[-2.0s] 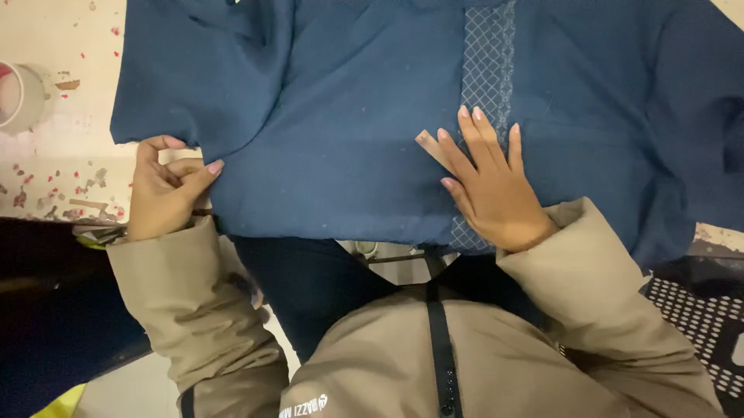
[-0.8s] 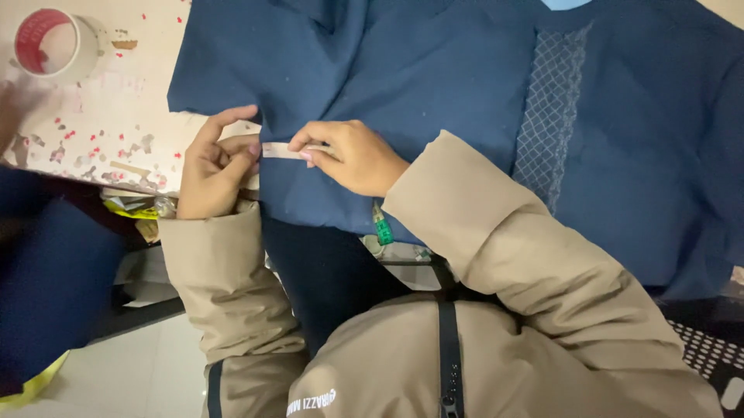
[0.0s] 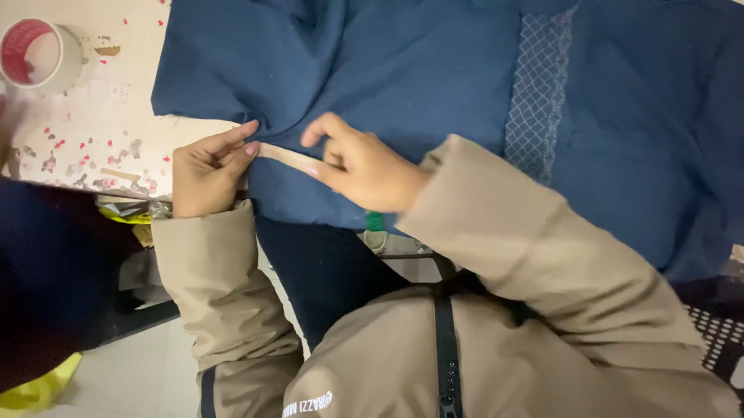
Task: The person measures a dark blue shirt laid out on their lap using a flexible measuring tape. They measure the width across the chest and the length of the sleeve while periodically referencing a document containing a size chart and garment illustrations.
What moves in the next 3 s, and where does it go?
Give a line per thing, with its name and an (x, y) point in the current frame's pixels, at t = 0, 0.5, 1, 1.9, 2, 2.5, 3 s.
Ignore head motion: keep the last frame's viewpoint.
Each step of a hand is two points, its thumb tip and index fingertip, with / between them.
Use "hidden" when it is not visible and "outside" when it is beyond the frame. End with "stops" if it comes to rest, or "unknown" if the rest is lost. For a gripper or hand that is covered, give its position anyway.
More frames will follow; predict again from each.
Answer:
multicolored measuring tape: (293, 159) (446, 162) (440, 163) (438, 166) (437, 166) (434, 165) (447, 170)
dark blue shirt: (459, 87) (459, 87) (459, 87) (480, 105) (476, 104) (468, 103) (499, 105)
left hand: (256, 149)/(247, 128) (254, 140)/(249, 118) (253, 139)/(246, 117) (252, 140)/(209, 115) (254, 139)/(209, 117) (246, 142)/(199, 114) (453, 164)/(447, 123)
right hand: (314, 166)/(307, 143) (546, 177)/(543, 171) (531, 173)/(540, 172) (525, 176)/(536, 173) stops

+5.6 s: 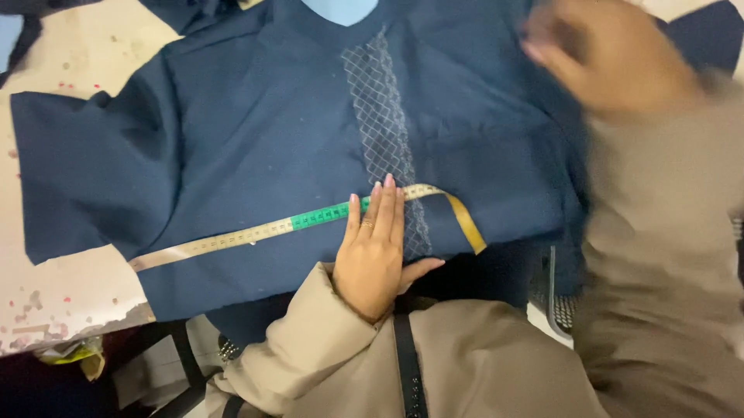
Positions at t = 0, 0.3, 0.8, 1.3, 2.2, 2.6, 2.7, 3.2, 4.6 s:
multicolored measuring tape: (325, 214) (325, 212) (332, 214) (329, 215) (326, 217) (326, 217) (325, 218) (327, 218) (342, 214)
dark blue shirt: (349, 139) (364, 138) (376, 146) (362, 139) (373, 146) (374, 145) (374, 145) (376, 144) (383, 146)
right hand: (561, 78)/(564, 56) (668, 109)/(681, 74) (595, 161)/(604, 146) (531, 225)/(527, 227) (554, 197)/(555, 189) (517, 202)/(515, 205) (599, 168)/(600, 174) (637, 148)/(683, 146) (506, 226)/(497, 207)

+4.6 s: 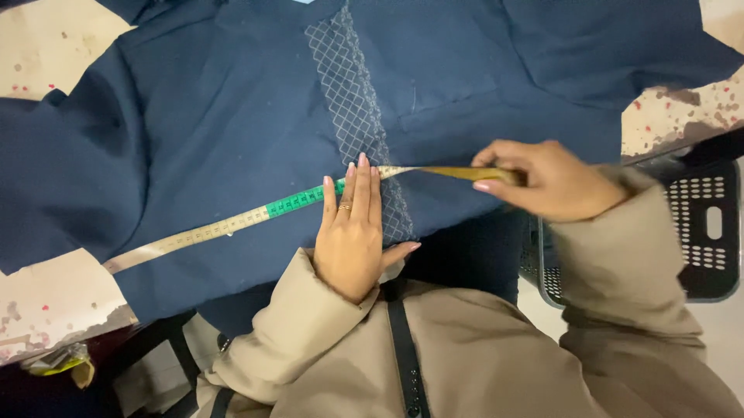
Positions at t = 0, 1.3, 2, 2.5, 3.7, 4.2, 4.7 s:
multicolored measuring tape: (316, 195) (399, 171) (411, 168) (410, 165) (403, 170) (308, 210) (328, 216)
left hand: (419, 247)/(374, 169) (414, 254)/(375, 172) (414, 252)/(374, 171) (411, 250)/(375, 170) (414, 254)/(377, 173) (411, 249)/(374, 183) (48, 222)/(6, 203)
right hand: (481, 194)/(473, 177) (619, 215)/(595, 192) (656, 119)/(670, 122) (625, 102)/(649, 109) (641, 96)/(658, 107) (374, 181)/(345, 159) (376, 195)/(352, 159)

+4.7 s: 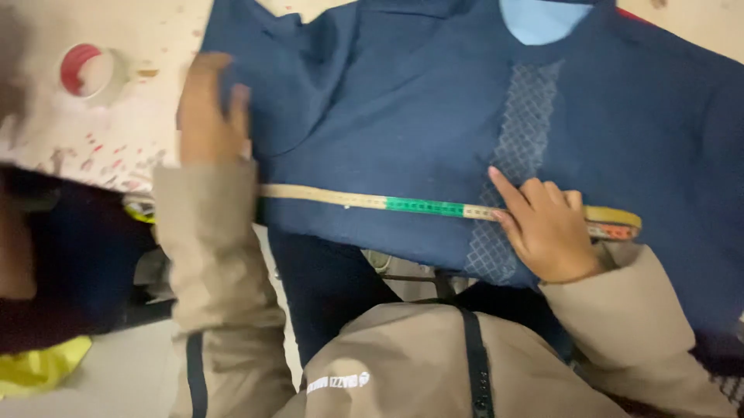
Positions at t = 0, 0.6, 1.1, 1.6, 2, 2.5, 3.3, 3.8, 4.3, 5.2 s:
multicolored measuring tape: (442, 208) (441, 201) (512, 208) (534, 189) (516, 190) (550, 182) (480, 221) (495, 225) (476, 221) (526, 197)
white tape roll with red core: (92, 74) (146, 36) (687, 37) (717, 38) (741, 40) outside stops
left hand: (240, 92)/(226, 62) (172, 59)/(159, 59) (516, 217)/(530, 162) (520, 204)/(533, 154) (519, 203)/(530, 152) (510, 201)/(522, 168) (444, 252)/(436, 247) (433, 276)/(432, 274) (421, 278)/(415, 288) (381, 214)/(383, 227)
right hand: (496, 213)/(493, 172) (495, 203)/(495, 162) (666, 76)/(691, 69) unknown

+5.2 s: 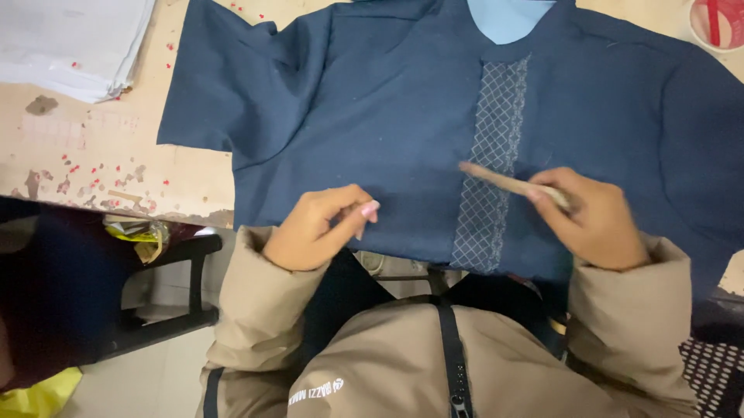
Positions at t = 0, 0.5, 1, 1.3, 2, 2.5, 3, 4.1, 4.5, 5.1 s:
multicolored measuring tape: (511, 186) (500, 187) (504, 184) (502, 182) (521, 185) (521, 186) (528, 183) (521, 174) (514, 175) (504, 172)
size chart papers in plastic sleeve: (70, 44) (70, 44) outside outside (420, 81) (427, 83) (432, 85) (425, 82) (425, 81) (145, 5)
left hand: (374, 211)/(376, 225) (190, 84)/(179, 82) unknown
right hand: (534, 198)/(531, 192) (513, 206)/(524, 185) (522, 198)/(526, 183) (517, 197)/(523, 189) (518, 193)/(519, 187) (517, 193)/(519, 186) (517, 194)/(522, 186) (552, 178)/(551, 138) (556, 173)/(555, 145) (551, 169)/(545, 146)

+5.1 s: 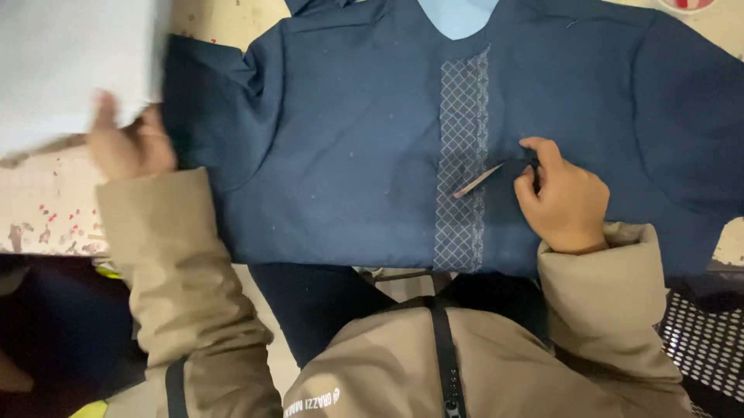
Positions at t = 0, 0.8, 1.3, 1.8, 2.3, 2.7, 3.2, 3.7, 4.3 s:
size chart papers in plastic sleeve: (76, 64) (65, 71) (268, 80) (339, 79) (367, 91) (380, 88) stops
left hand: (111, 94)/(102, 84) (130, 118)/(78, 142) (311, 174)/(267, 146) (356, 185)/(327, 152) (366, 191)/(342, 152) stops
right hand: (534, 169)/(526, 145) (533, 167)/(528, 143) (531, 168)/(528, 143) (532, 166)/(529, 142) (526, 168)/(547, 174) (525, 166)/(552, 185) (533, 169)/(536, 146) stops

